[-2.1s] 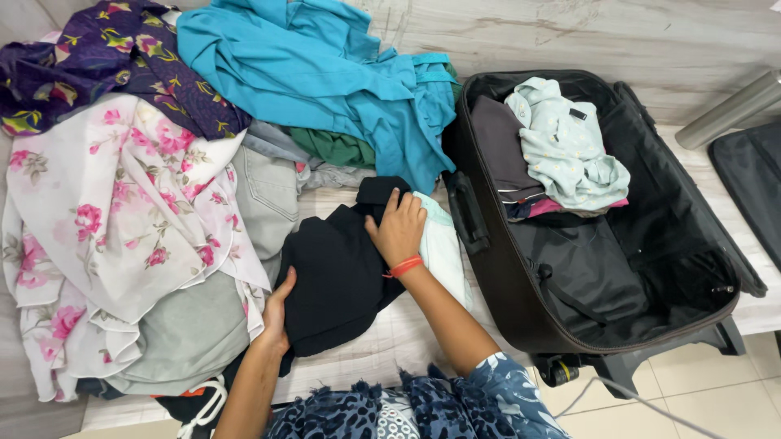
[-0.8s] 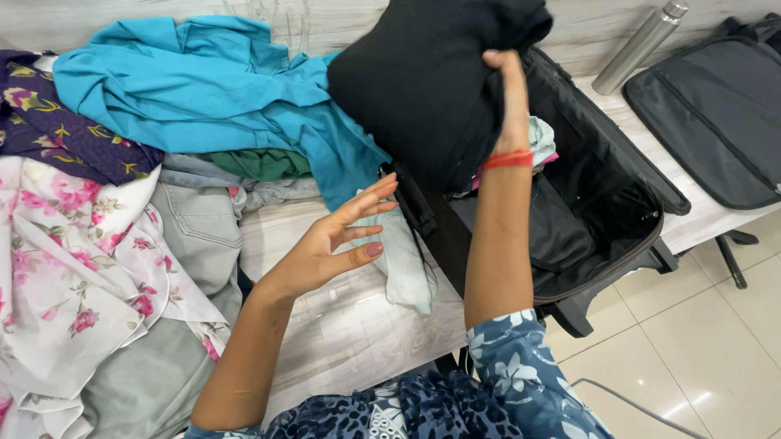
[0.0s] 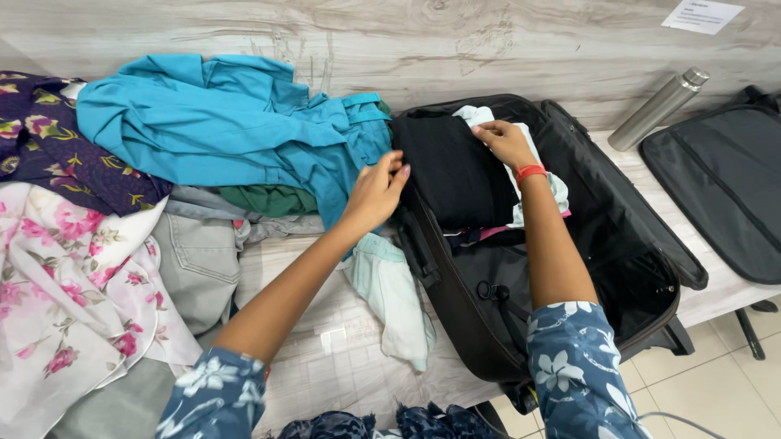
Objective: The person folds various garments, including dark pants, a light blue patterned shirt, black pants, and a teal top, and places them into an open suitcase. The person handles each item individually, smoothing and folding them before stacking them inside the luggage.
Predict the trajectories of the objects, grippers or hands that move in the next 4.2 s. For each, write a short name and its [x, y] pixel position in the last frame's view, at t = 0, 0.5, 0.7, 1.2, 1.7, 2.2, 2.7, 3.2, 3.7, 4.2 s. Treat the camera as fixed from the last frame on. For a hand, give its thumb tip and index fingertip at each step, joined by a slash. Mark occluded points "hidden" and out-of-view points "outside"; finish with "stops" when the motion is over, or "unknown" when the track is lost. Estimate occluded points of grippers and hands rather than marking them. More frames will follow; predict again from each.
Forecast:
folded black pants: [451, 171] [460, 181] [465, 176] [461, 175] [454, 188] [414, 183] stops
teal drawstring pants: [238, 128] [238, 128] [238, 128] [238, 128] [238, 128] [238, 128] [178, 144] [237, 187] [320, 214] [286, 258]
left hand: [407, 170]/[400, 153] [428, 130]/[427, 127] [424, 142]/[421, 132] [430, 171]/[416, 141] [373, 226]/[388, 191] [235, 182]/[198, 132] [185, 190]/[113, 164] [216, 241]/[243, 214] [279, 288]/[275, 274] [271, 239]/[265, 229]
right hand: [475, 129]/[478, 128] [432, 165]/[448, 139] [419, 175]/[436, 139] [416, 180]/[427, 148] [421, 168]/[438, 138] [408, 122]/[413, 113] [259, 236]/[257, 225] [295, 264]/[279, 262] [361, 235]/[359, 223] [310, 311]/[325, 287]

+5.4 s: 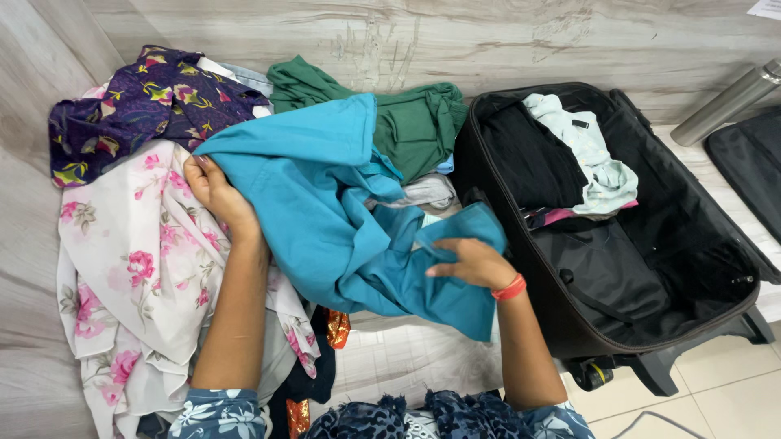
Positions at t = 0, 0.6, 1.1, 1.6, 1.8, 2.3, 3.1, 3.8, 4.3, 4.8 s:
teal drawstring pants: [342, 219] [355, 227] [383, 237] [392, 248] [390, 247] [397, 267] [443, 193] [461, 262] [441, 219] [423, 198]
left hand: [200, 158]/[215, 162] [255, 149]/[258, 153] [286, 169]/[290, 178] [309, 181]/[317, 185] [307, 195]/[313, 184] [363, 242]/[360, 233] [302, 186]/[274, 171] [453, 201]/[446, 183] [306, 178]/[281, 159] [180, 96]/[169, 78]
right hand: [425, 273]/[432, 243] [414, 166]/[407, 150] [533, 91]/[511, 88] [401, 265]/[412, 193] [414, 257]/[410, 206] [402, 233]/[408, 224] [564, 85]/[552, 75] [483, 186]/[473, 150] [590, 104]/[588, 95] [538, 145]/[558, 117]

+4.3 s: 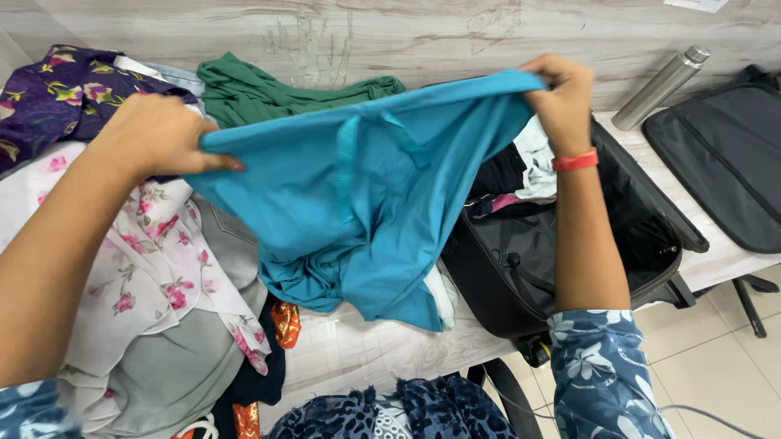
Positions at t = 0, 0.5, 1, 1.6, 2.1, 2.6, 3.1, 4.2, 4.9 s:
teal drawstring pants: [366, 201] [344, 179] [338, 165] [279, 212] [286, 200] [423, 162] [331, 179] [322, 189] [296, 159]
left hand: [236, 171]/[209, 153] [79, 86]/[63, 67] [67, 68]/[41, 51] outside outside/[15, 135] [300, 239]/[293, 246] [99, 61]/[124, 67] unknown
right hand: [509, 84]/[507, 75] [465, 127]/[479, 97] [544, 57]/[567, 38] [405, 173]/[409, 171] [354, 139]/[355, 130] outside [463, 61]/[471, 73] [290, 241]/[279, 216] [298, 219]/[296, 212]

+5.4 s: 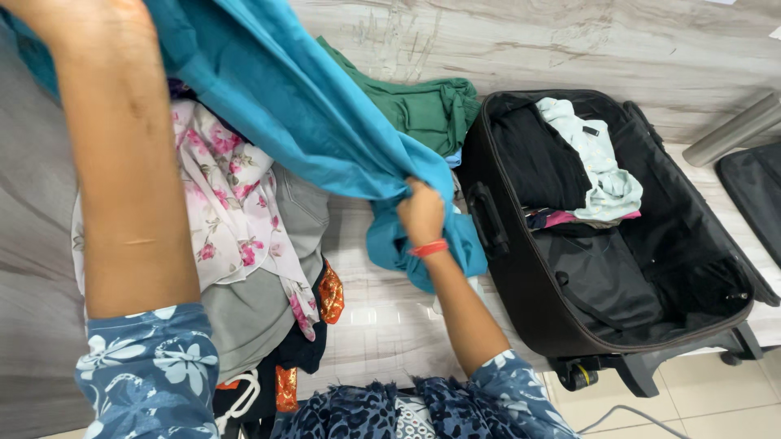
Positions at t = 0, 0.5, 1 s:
teal drawstring pants: [330, 134] [431, 47] [360, 138]
left hand: outside [121, 2]/outside [126, 40]/[112, 9]
right hand: [416, 194]/[416, 173] [757, 57]/outside [578, 169]/[586, 172]

